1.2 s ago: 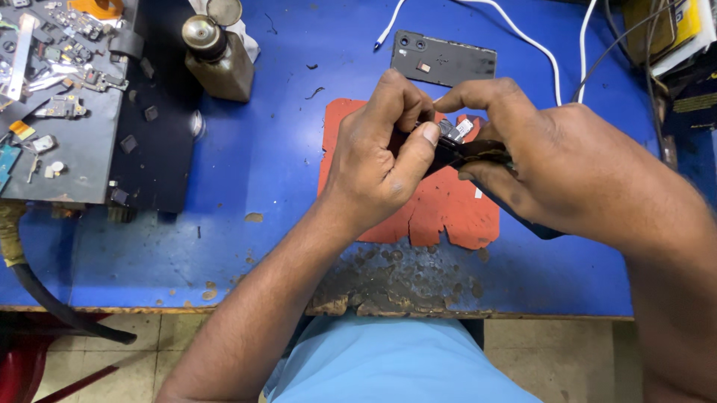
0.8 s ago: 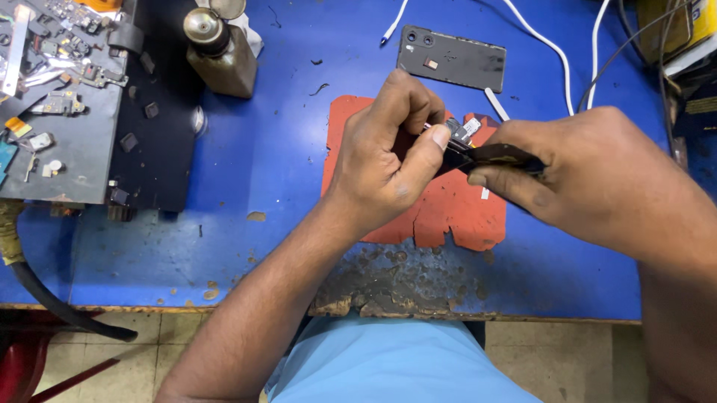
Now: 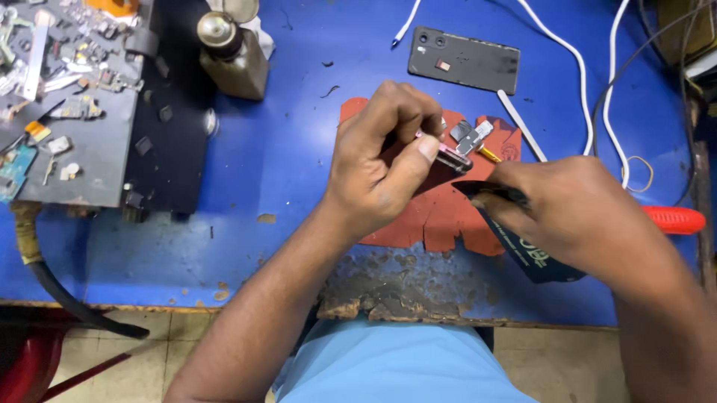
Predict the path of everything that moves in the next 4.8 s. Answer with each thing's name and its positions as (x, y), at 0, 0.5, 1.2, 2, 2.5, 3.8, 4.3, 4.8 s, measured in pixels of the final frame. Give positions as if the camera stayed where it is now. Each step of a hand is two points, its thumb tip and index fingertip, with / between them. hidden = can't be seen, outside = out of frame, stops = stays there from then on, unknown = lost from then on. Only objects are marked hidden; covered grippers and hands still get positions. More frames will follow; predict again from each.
phone chassis with grey and black interior: (444, 154) (437, 158) (443, 160) (432, 155) (448, 133) (487, 120) (482, 126) (514, 108)
copper-backed phone display panel: hidden (433, 169) (433, 178) (411, 189) (396, 194) (348, 180) (342, 185) (342, 174)
black Plus Glass card: (520, 233) (518, 221) (532, 206) (544, 193) (530, 178) stops
left hand: (425, 140)/(409, 141) (415, 146)/(402, 148) (414, 157)/(417, 144) (404, 179)/(424, 137) (395, 196)/(443, 109) (296, 183)/(317, 155) (288, 186)/(310, 159) (281, 178)/(304, 151)
right hand: (485, 206)/(493, 186) (480, 212)/(513, 204) (430, 211)/(452, 212) (512, 173)/(542, 125) (481, 118)/(482, 93) (545, 106)/(547, 84) (541, 107)/(541, 87) (576, 101)/(580, 84)

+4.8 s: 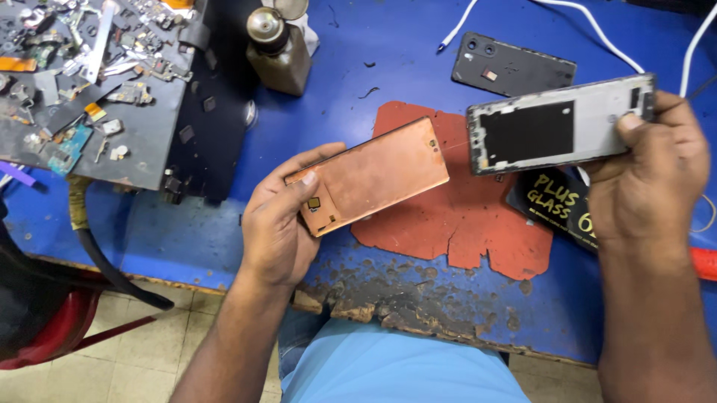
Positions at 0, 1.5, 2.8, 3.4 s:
phone chassis with grey and black interior: (560, 124) (517, 122) (444, 114) (447, 112)
copper-backed phone display panel: (370, 176) (333, 124) stops
red-handled rotary glue remover tool: (704, 263) (704, 263) (689, 273) outside
left hand: (310, 173)/(335, 149) (427, 207)/(424, 158) (456, 140)/(485, 119) (448, 145)/(487, 119)
right hand: (632, 123)/(639, 106) (574, 144)/(578, 115) (667, 288)/(681, 246) outside

